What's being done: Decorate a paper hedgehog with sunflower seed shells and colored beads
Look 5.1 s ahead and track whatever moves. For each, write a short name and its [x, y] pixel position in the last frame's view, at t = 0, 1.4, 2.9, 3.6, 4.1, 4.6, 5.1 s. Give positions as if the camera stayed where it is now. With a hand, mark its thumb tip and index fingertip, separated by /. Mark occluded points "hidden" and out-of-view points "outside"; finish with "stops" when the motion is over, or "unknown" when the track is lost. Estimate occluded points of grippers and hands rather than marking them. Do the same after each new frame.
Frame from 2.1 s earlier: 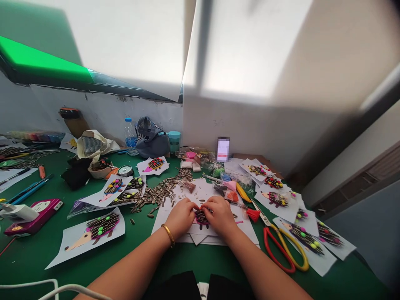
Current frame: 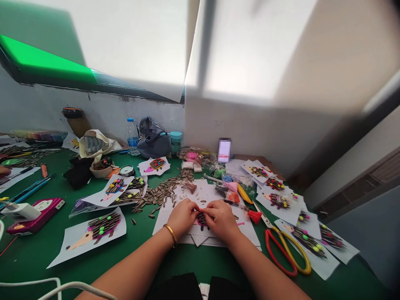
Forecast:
small bag of orange clay: [233, 198] [219, 198] [214, 201] [215, 208] [218, 204] [216, 205] [212, 208]
left hand: [196, 211]/[199, 212] [202, 202]/[205, 201] [210, 208]/[217, 203] [211, 210]/[217, 208] [214, 207]/[219, 204] [209, 207]/[213, 202] [211, 209]/[210, 209]
right hand: [206, 213]/[201, 212] [224, 199]/[221, 192] [214, 208]/[210, 198] [213, 210]/[210, 209] [217, 206]/[215, 210] [215, 207]/[211, 207] [213, 211]/[210, 209]

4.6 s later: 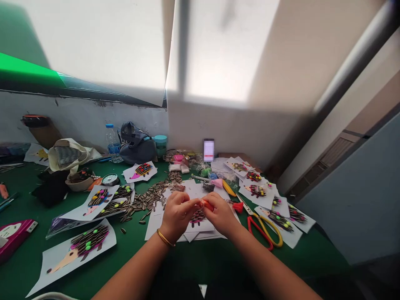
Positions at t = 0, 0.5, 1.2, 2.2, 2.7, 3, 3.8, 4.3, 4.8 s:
small bag of orange clay: [204, 203] [200, 207] [199, 205] [200, 207] [202, 204] [214, 194] [219, 194] stops
left hand: [197, 206]/[201, 201] [199, 208]/[198, 208] [197, 206]/[194, 203] [198, 207]/[196, 208] [195, 205]/[197, 202] [193, 202]/[194, 199] [196, 201]/[194, 204] [194, 199]/[197, 203] [195, 200]/[198, 201]
right hand: [203, 205]/[199, 206] [201, 209]/[198, 208] [201, 210]/[195, 200] [201, 210]/[198, 202] [202, 207]/[199, 203] [215, 199]/[210, 191] [216, 199]/[210, 189] [205, 212]/[199, 202] [207, 212]/[200, 201]

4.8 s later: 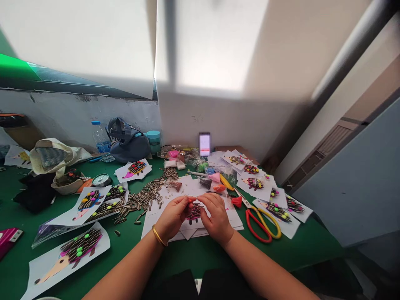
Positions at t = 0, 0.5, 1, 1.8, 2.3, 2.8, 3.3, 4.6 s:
small orange clay bead: [191, 200] [194, 199] [197, 205] [200, 206] [201, 208] [200, 209] [200, 208] hidden
left hand: [191, 198]/[195, 198] [194, 202]/[196, 197] [198, 205]/[198, 208] [182, 192]/[186, 198] [181, 192]/[185, 197] [182, 192]/[185, 198] [183, 192]/[186, 198] [183, 194]/[184, 192]
right hand: [204, 209]/[197, 199] [205, 207]/[199, 197] [201, 210]/[196, 204] [202, 206]/[201, 207] [203, 209]/[202, 209] [202, 210]/[202, 209] [202, 209]/[201, 207] [223, 197]/[221, 195]

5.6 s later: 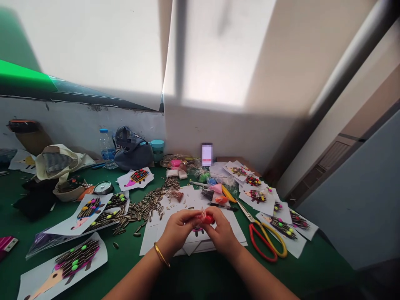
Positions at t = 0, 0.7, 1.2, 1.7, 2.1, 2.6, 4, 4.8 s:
small bag of red clay: [206, 219] [206, 219] [206, 217] [210, 222] [208, 221] [209, 223] [210, 215] [247, 236]
left hand: [201, 220]/[203, 214] [198, 218]/[201, 214] [199, 218]/[204, 216] [206, 224]/[205, 226] [202, 223]/[205, 219] [203, 225]/[206, 222] [198, 221]/[204, 212] [219, 240]/[233, 231]
right hand: [203, 222]/[202, 218] [205, 220]/[203, 217] [207, 220]/[205, 216] [208, 224]/[205, 223] [207, 222]/[206, 219] [205, 220]/[208, 220] [207, 219]/[205, 204] [232, 236]/[224, 212]

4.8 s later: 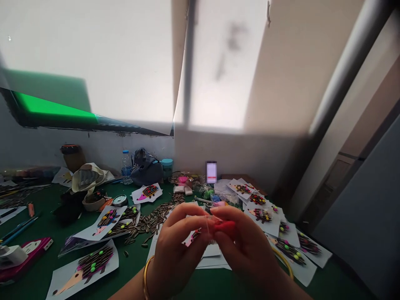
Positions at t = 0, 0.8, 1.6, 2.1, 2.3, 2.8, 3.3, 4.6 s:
small bag of red clay: [224, 228] [215, 235] [224, 239] [223, 259] [225, 249] [216, 233] [216, 226] [225, 225]
small red clay bead: hidden hidden hidden hidden hidden [197, 235] [192, 222] [197, 231]
left hand: [207, 233]/[214, 224] [206, 246]/[203, 236] [207, 243]/[216, 239] [207, 286]/[209, 264] [205, 256]/[212, 248] [203, 237]/[203, 233] [191, 223]/[196, 220] [198, 233]/[201, 228]
right hand: [217, 233]/[210, 213] [211, 235]/[204, 224] [210, 242]/[212, 236] [213, 267]/[210, 262] [214, 250]/[212, 246] [208, 234]/[209, 229] [211, 223]/[211, 220] [231, 225]/[225, 219]

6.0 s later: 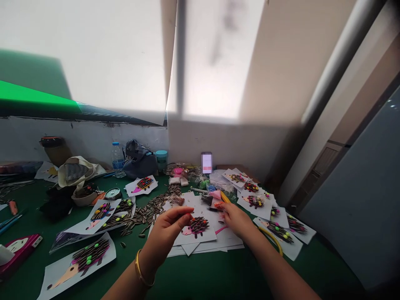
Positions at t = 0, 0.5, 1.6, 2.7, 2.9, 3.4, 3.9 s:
small bag of red clay: [217, 230] [230, 217] stops
small red clay bead: [191, 217] [193, 235] [195, 235] [195, 235] [195, 241] [200, 270] [199, 241]
left hand: [190, 217]/[192, 211] [194, 240]/[197, 236] [197, 234]/[196, 239] [199, 231]/[197, 240] [201, 250]/[201, 251] [204, 279]/[208, 278] [202, 241]/[204, 251]
right hand: [227, 214]/[218, 207] [202, 236]/[198, 240] [200, 239]/[190, 226] [200, 236]/[191, 225] [200, 245]/[194, 238] [204, 280]/[202, 271] [198, 246]/[198, 241]

